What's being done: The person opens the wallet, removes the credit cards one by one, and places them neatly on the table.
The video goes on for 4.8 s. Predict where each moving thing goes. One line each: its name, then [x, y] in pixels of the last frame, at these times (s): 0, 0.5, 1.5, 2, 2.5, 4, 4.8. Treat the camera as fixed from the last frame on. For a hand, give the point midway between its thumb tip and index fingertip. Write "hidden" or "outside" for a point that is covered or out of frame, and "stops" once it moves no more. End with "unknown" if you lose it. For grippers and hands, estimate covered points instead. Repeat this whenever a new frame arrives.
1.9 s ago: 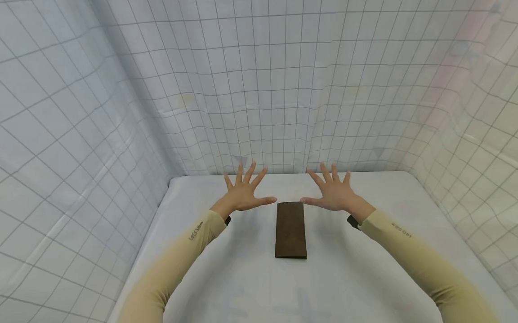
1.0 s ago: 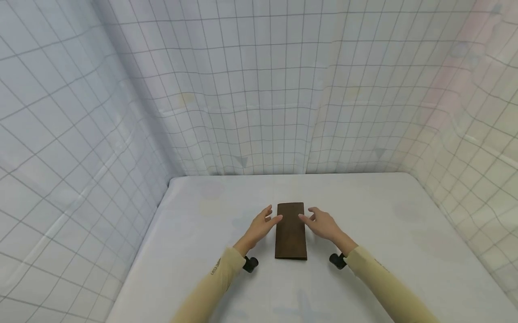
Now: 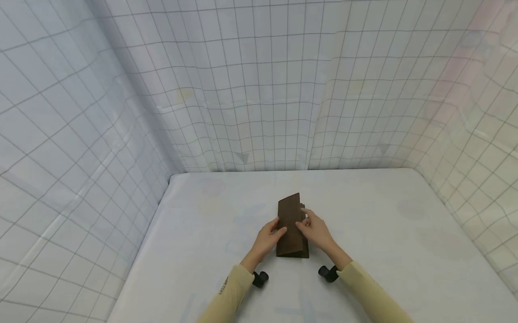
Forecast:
brown leather wallet: [291, 228] [288, 230] [278, 229] stops
left hand: [274, 222] [270, 218] [255, 229] [247, 234] [243, 238] stops
right hand: [290, 215] [276, 217] [283, 222] [292, 223] [295, 224] [271, 221] [277, 228]

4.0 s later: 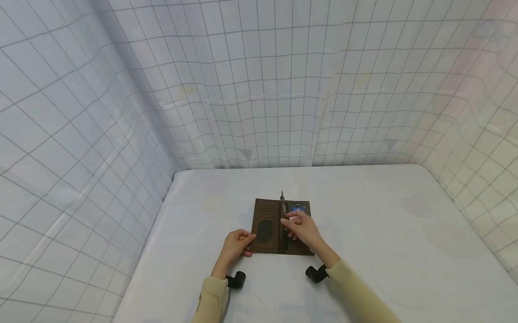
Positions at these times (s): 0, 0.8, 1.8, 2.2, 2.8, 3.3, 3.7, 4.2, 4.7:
right hand: [275, 219] [282, 225] [277, 222] [270, 208] stops

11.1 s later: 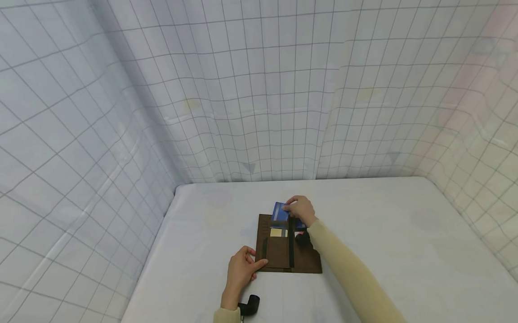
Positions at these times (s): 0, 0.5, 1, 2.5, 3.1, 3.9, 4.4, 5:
blue credit card with a pale stripe: [282, 213] [282, 211] [283, 211] [286, 210] [287, 208] [294, 203] [300, 198] [315, 196]
right hand: [276, 206] [282, 205] [284, 207] [288, 209] [289, 208] [296, 204] [303, 200] [319, 198]

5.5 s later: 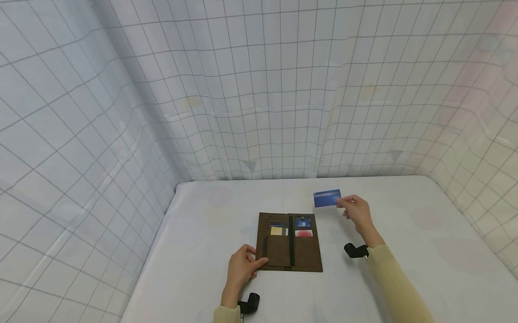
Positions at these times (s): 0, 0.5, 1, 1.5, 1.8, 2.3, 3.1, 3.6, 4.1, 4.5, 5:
blue credit card with a pale stripe: [328, 198] [330, 204] [331, 209] [331, 210] stops
right hand: [330, 200] [333, 206] [334, 209] [335, 213] [336, 214] [336, 215] [337, 217] [337, 217] [337, 217] [329, 215] [288, 220]

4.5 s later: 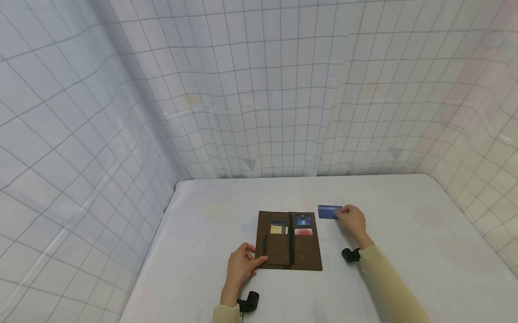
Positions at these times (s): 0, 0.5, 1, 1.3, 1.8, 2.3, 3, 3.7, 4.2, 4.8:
right hand: [329, 214] [287, 219] [277, 223] [278, 222] [277, 222] stops

